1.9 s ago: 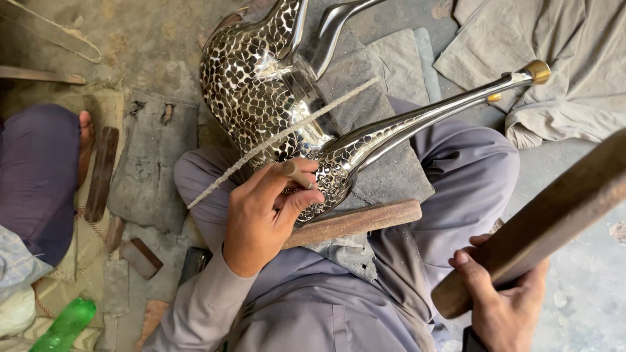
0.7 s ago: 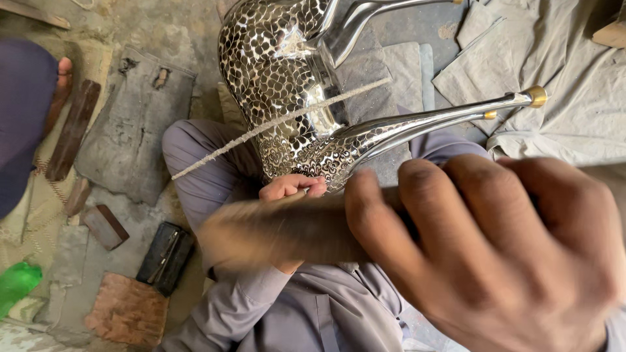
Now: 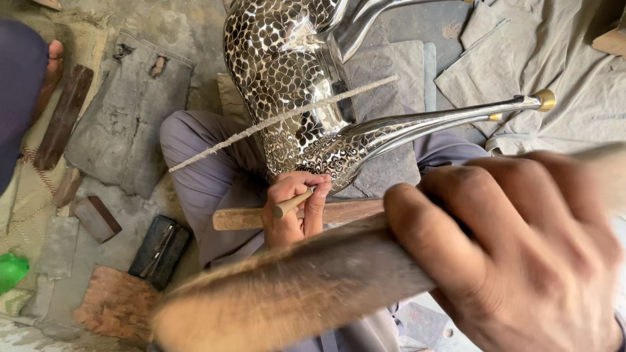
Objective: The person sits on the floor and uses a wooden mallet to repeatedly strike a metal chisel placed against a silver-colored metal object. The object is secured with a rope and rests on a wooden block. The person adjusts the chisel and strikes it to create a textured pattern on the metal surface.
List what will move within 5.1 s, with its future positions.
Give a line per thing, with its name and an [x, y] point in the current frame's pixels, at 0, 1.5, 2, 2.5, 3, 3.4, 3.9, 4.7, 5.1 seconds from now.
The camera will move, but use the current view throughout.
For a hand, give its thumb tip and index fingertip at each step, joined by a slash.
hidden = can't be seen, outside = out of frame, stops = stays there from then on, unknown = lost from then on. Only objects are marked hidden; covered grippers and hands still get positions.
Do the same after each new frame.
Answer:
flat wooden mallet stick: [401, 249] [469, 179] [520, 183] [534, 196] [522, 191] [497, 205] [524, 203] [430, 226] [430, 226]
small metal chisel: [295, 200] [352, 170] [361, 168] [362, 168] [364, 170] [359, 169] [365, 174] [309, 286] [327, 256]
left hand: [319, 181]/[301, 176] [340, 182]/[354, 158] [334, 177]/[362, 157] [330, 177]/[359, 157] [333, 180]/[357, 159] [334, 176]/[357, 157] [332, 183]/[355, 162] [309, 280]/[321, 271] [294, 234]/[309, 214]
right hand: [420, 219]/[400, 173] [480, 192]/[488, 159] [480, 186]/[503, 164] [478, 199]/[509, 186] [465, 203]/[499, 178] [478, 211]/[501, 188] [459, 217]/[490, 199] [396, 273]/[382, 261] [338, 248]/[326, 242]

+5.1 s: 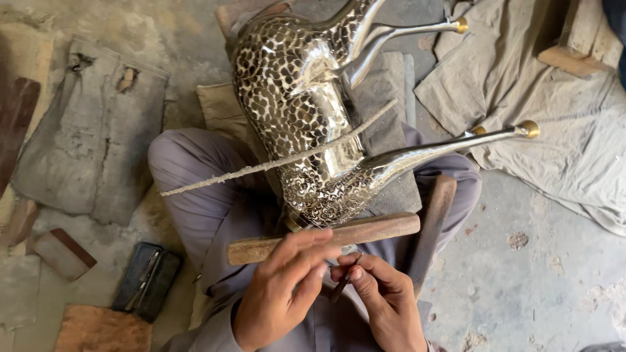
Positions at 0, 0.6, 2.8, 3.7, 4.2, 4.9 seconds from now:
small metal chisel: [344, 279] [352, 265] [476, 275] [428, 260] [433, 257] [415, 280]
rectangular sharpening stone: [65, 254] [65, 254] hidden [400, 233] [400, 232] [410, 239]
left hand: [323, 269]/[336, 249] [348, 264]/[353, 253] unknown
right hand: [356, 271]/[341, 264] [340, 265]/[335, 247] [473, 279]/[473, 261] [393, 261]/[426, 237] [424, 267]/[434, 241] [421, 302]/[422, 280]

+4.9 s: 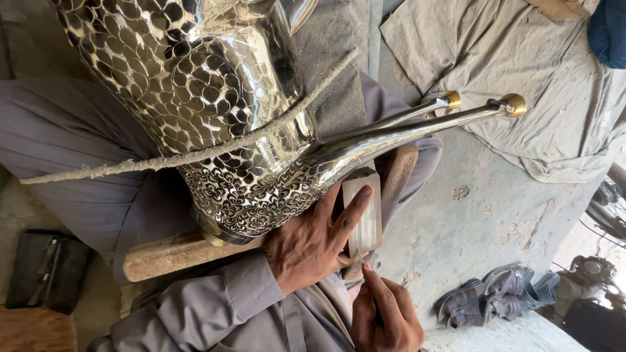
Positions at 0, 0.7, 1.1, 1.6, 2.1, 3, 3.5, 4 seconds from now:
small metal chisel: [364, 264] [362, 246] [362, 240] [366, 242] [367, 259] [371, 249] [372, 227] [369, 218]
left hand: [358, 267]/[365, 187] [359, 250]/[351, 173] [347, 242]/[350, 174] [335, 238]/[353, 170] [348, 244]/[351, 172] [338, 232]/[349, 173] [347, 238]/[349, 170] [356, 244]/[347, 167]
right hand: [368, 286]/[372, 265] [367, 259]/[368, 251] [368, 253]/[369, 246] [368, 253]/[370, 245] [371, 258]/[371, 252] [374, 251]/[373, 244] [375, 239]/[374, 232] [373, 228]/[373, 219]

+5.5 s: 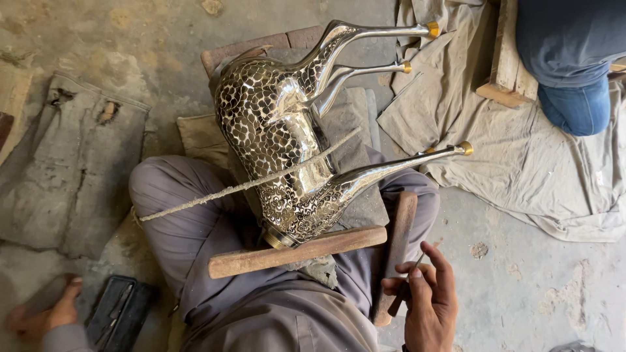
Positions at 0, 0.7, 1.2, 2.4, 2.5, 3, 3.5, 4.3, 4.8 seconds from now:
flat wooden mallet stick: [397, 254] [397, 254] [394, 250] [485, 178] [456, 193] [458, 183] [455, 187] [451, 204] [457, 214]
small metal chisel: [406, 286] [307, 317] [275, 202] [373, 169] [374, 169] [373, 170] [372, 175] [372, 176] [348, 137]
rectangular sharpening stone: [47, 297] [63, 294] stops
left hand: [84, 256]/outside [319, 341]/[334, 305] [289, 214]/[282, 199] [365, 192]/[370, 166] [365, 192]/[369, 167] [365, 192]/[371, 167] [362, 193]/[366, 172] [360, 193]/[368, 172] [356, 166]/[346, 145]
right hand: [419, 273]/[424, 247] [351, 319]/[356, 314] [365, 282]/[403, 260] [451, 203]/[462, 180] [449, 205]/[460, 182] [439, 200]/[452, 181] [439, 209]/[449, 184] [447, 220]/[453, 188] [434, 235]/[461, 228]

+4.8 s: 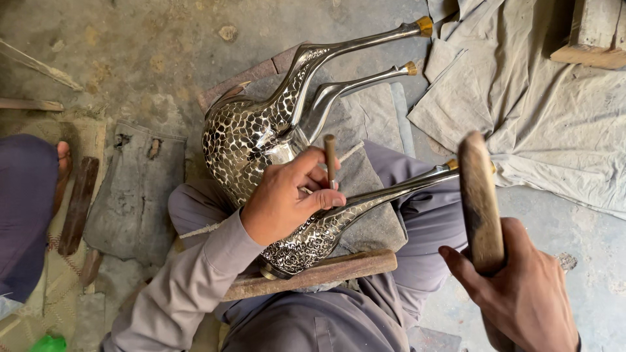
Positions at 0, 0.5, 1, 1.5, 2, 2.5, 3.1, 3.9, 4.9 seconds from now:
flat wooden mallet stick: [485, 240] [490, 228] [491, 216] [499, 214] [484, 226] [488, 234] [519, 202] [508, 200] [470, 172]
small metal chisel: [332, 166] [369, 196] [370, 196] [368, 197] [367, 198] [368, 199] [370, 188] [333, 177] [339, 187]
left hand: [341, 198]/[332, 174] [358, 222]/[365, 194] [356, 218]/[361, 196] [356, 221]/[362, 195] [354, 219]/[363, 196] [355, 220]/[367, 197] [359, 213]/[363, 190] [337, 203]/[333, 186] [339, 214]/[331, 195]
right hand: [455, 264]/[495, 255] [461, 254]/[499, 212] [466, 239]/[486, 208] [468, 247]/[484, 215] [471, 253]/[486, 209] [477, 260]/[496, 218] [476, 246]/[503, 209] [488, 237]/[514, 194] [471, 205]/[476, 164]

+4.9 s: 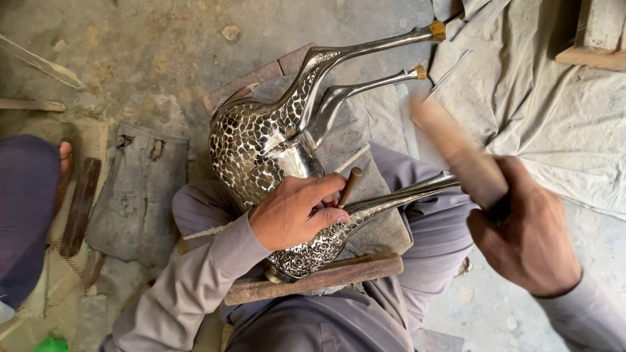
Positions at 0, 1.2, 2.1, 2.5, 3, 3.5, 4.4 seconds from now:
flat wooden mallet stick: [479, 176] [474, 211] [483, 193] [483, 204] [467, 227] [487, 230] [484, 232]
small metal chisel: [347, 191] [349, 194] [353, 197] [355, 198] [354, 200] [354, 204] [361, 202]
left hand: [347, 218]/[338, 199] [348, 217]/[341, 201] [345, 222]/[348, 196] [345, 225]/[344, 200] [344, 226]/[345, 203] [346, 225]/[350, 205] [349, 225]/[358, 202]
right hand: [480, 210]/[485, 168] [490, 232]/[487, 187] [496, 222]/[500, 176] [471, 235]/[489, 199] [474, 248]/[476, 206] [473, 255]/[492, 217] [492, 260]/[501, 220]

